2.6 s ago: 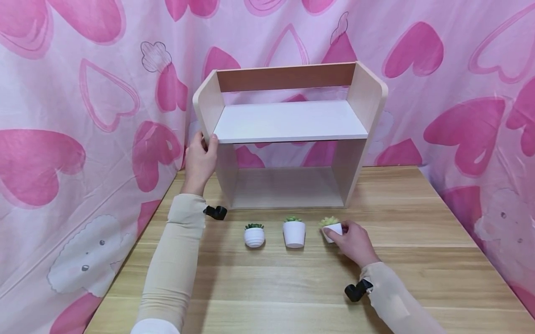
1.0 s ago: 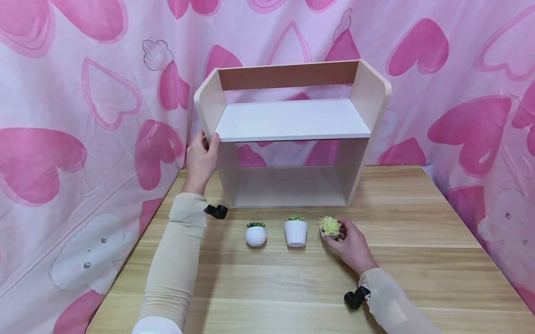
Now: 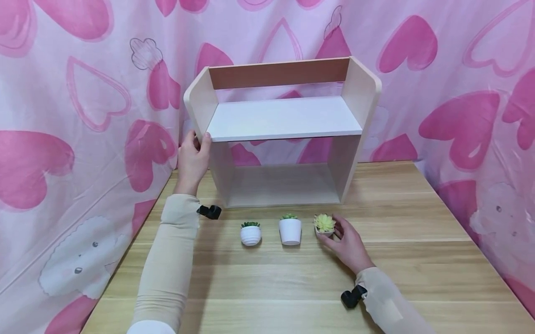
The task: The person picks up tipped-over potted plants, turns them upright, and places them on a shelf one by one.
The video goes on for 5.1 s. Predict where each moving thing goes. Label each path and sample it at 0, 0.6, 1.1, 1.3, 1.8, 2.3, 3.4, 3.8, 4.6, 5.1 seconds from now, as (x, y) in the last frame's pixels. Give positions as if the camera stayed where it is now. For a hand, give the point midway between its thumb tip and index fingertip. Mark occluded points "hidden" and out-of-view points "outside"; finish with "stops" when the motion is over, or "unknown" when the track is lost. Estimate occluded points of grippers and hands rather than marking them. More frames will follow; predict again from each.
yellow succulent in square white pot: (324, 226) (324, 226) (326, 226) (327, 223) (332, 210) (336, 187) (336, 123) (332, 116) (324, 109) (325, 110)
right hand: (328, 226) (327, 227) (328, 227) (329, 225) (333, 210) (335, 186) (336, 122) (333, 113) (327, 104) (335, 105)

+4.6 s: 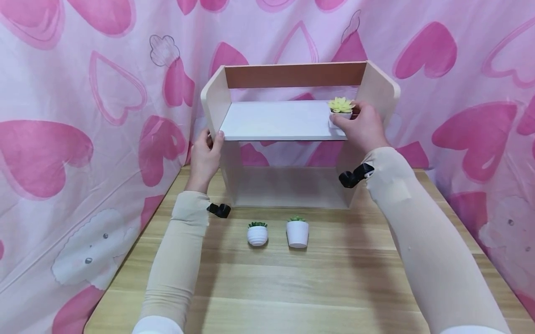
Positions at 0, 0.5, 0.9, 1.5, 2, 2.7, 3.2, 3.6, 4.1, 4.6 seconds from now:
right hand: (343, 107) (351, 110) (357, 129) (348, 162) (336, 186) (327, 204) (320, 216) (315, 224) (309, 231) (301, 233)

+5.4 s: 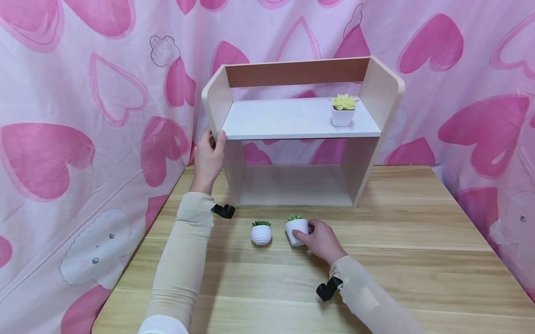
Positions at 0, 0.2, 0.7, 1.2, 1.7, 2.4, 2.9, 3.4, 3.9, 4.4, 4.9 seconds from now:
light green succulent in tapered white pot: (297, 231) (298, 230) (304, 226) (302, 225) (302, 225) (300, 228) (301, 228) (300, 228) (301, 228) (302, 227) (304, 214)
right hand: (301, 231) (303, 229) (309, 226) (307, 224) (306, 227) (304, 231) (304, 230) (305, 231) (301, 229) (302, 228) (305, 215)

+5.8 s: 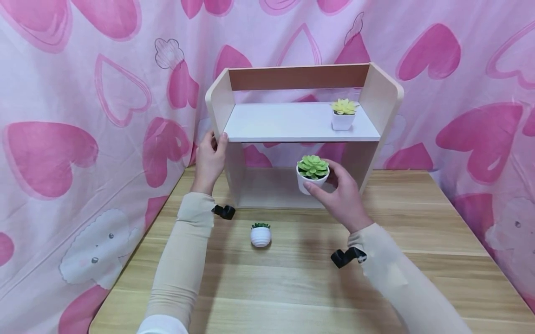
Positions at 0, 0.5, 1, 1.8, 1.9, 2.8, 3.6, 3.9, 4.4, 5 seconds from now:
light green succulent in tapered white pot: (313, 173) (311, 143) (306, 122) (304, 111) stops
right hand: (314, 172) (312, 141) (306, 119) (305, 109) (305, 108) (316, 124) (301, 180) (292, 195) (278, 217) (269, 232)

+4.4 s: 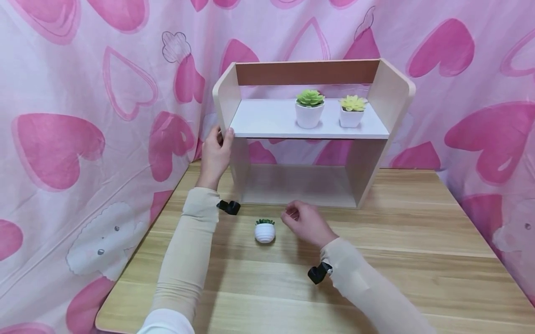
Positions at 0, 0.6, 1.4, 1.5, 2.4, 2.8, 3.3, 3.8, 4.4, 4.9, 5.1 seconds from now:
right hand: (283, 214) (273, 228) (264, 233) (263, 233) (258, 231) (263, 227) (265, 231) stops

